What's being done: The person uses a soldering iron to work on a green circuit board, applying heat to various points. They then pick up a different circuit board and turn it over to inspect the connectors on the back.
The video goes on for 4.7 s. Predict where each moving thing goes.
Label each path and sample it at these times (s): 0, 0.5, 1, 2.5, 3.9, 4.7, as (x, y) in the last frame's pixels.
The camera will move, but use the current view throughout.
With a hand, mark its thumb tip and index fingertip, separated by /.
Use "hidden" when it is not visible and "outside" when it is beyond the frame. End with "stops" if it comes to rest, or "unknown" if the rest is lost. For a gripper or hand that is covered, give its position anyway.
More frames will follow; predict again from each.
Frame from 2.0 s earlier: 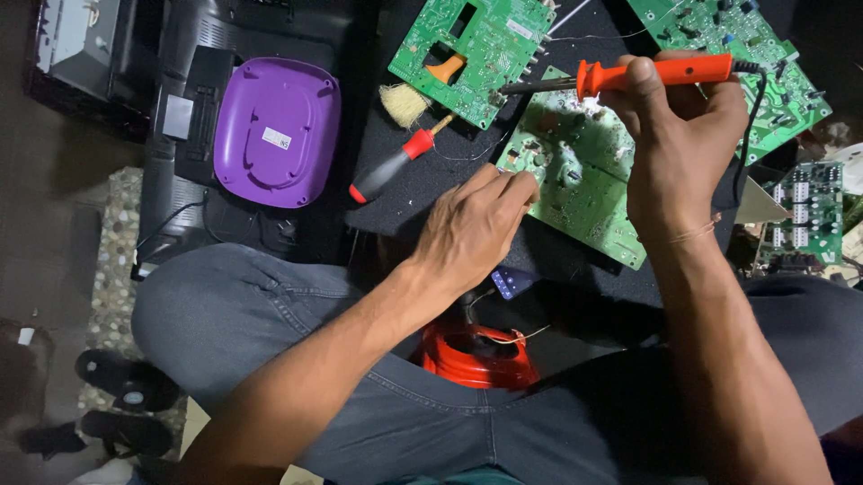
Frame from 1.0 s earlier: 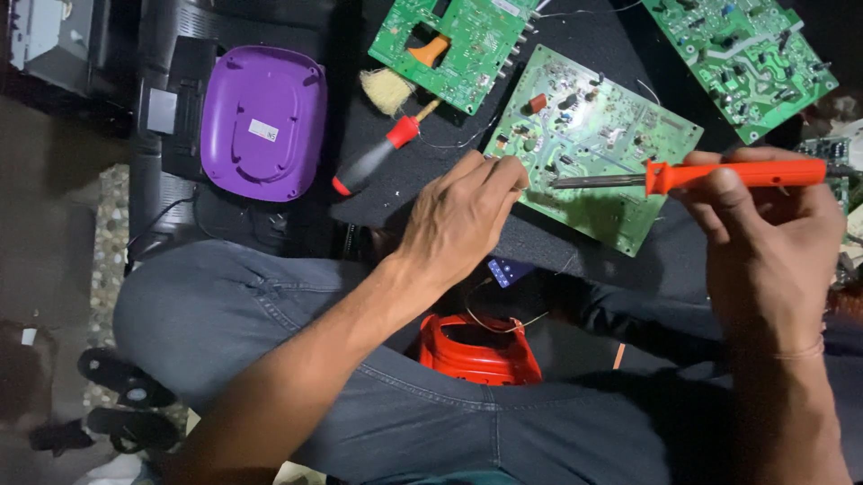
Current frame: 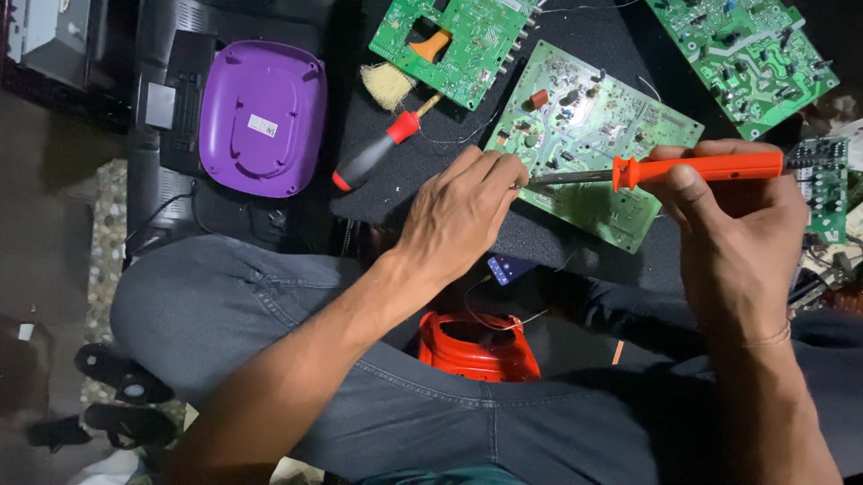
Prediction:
orange soldering iron: (658, 171) (658, 173) (654, 174) (649, 174) (673, 153) (617, 65)
right hand: (676, 168)/(696, 151) (671, 173)/(699, 150) (665, 173)/(697, 150) (660, 172)/(695, 148) (693, 149)/(728, 130) (620, 61)/(662, 37)

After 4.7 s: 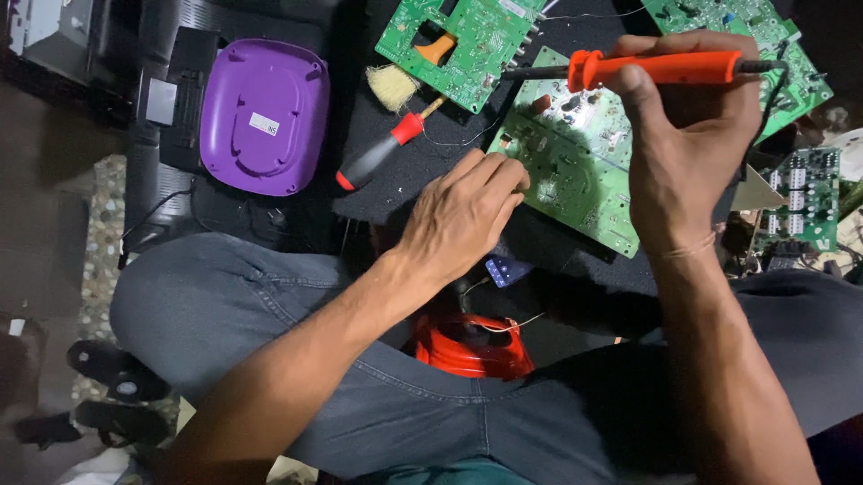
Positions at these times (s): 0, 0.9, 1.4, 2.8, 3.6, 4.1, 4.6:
orange soldering iron: (623, 70) (607, 65) (603, 64) (594, 62) (599, 34) (607, 20) (611, 19)
left hand: (517, 197)/(518, 191) (467, 114)/(469, 127) (471, 110)/(469, 125) stops
right hand: (626, 66)/(668, 43) (609, 60)/(652, 41) (600, 58)/(645, 44) (588, 52)/(632, 35) (595, 12)/(643, 6) outside outside

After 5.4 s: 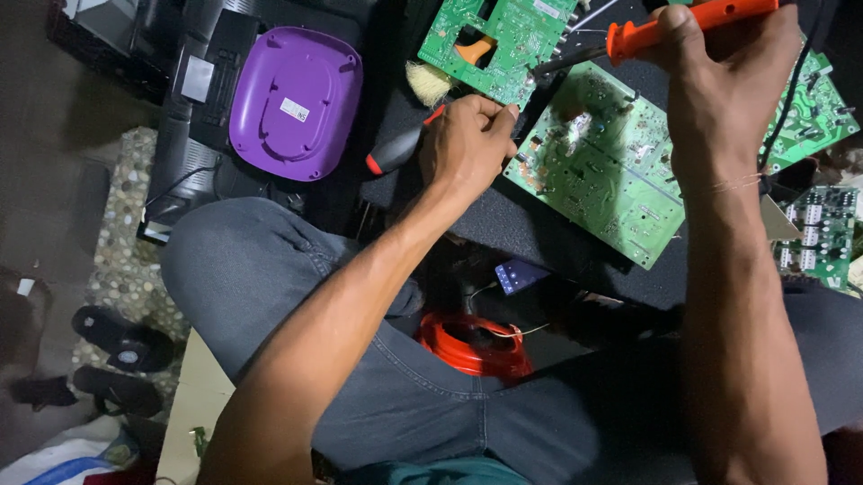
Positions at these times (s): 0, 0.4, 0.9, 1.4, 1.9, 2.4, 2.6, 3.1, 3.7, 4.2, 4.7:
orange soldering iron: (655, 30) (649, 31) (652, 32) (657, 36) (657, 39) (655, 43) (656, 44) (649, 41) (651, 47) (661, 43) (669, 45)
right hand: (673, 6)/outside (666, 5)/outside (671, 10)/(713, 4) (680, 1)/(705, 8) (680, 3)/outside (678, 10)/(709, 18) (675, 12)/(696, 7) (665, 25)/(701, 18) (659, 43)/(684, 30) (677, 45)/(698, 28) (689, 46)/(704, 30)

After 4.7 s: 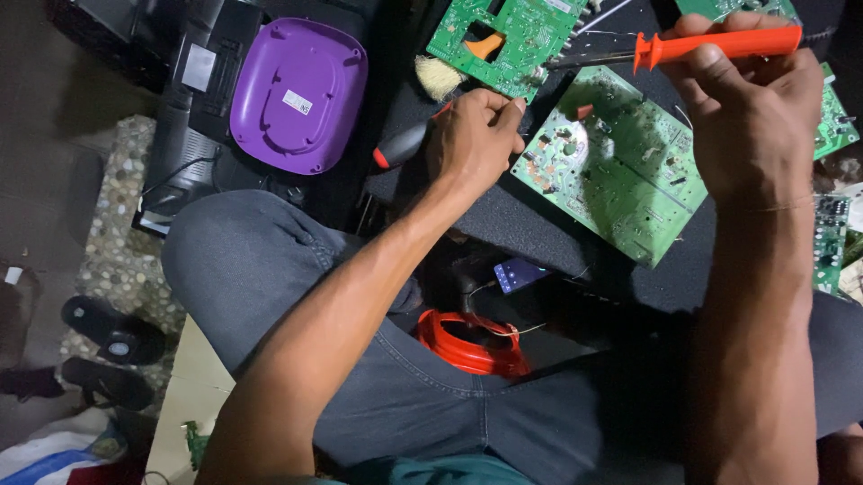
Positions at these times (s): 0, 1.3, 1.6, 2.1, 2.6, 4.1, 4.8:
orange soldering iron: (680, 47) (671, 54) (669, 46) (662, 48) stops
right hand: (699, 49)/(715, 34) (690, 53)/(712, 38) (690, 42)/(718, 30) (677, 41)/(713, 31) (668, 37)/(690, 25) (678, 34)/(720, 52) (690, 33)/(715, 55)

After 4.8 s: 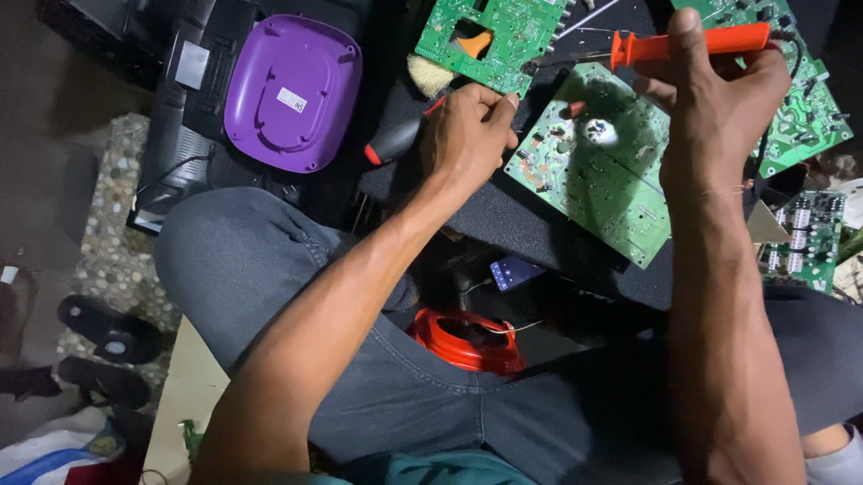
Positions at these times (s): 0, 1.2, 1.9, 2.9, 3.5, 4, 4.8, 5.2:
orange soldering iron: (657, 47) (736, 105) (759, 169) (708, 216) (681, 205) stops
left hand: (513, 96)/(509, 116) (518, 102)/(520, 115) (520, 105)/(512, 111) (542, 200)/(542, 168) (539, 193)/(535, 178) stops
right hand: (685, 26)/(711, 49) (807, 78)/(791, 105) (834, 145)/(799, 157) (734, 215)/(751, 220) (701, 203)/(733, 203) (698, 207)/(733, 205) stops

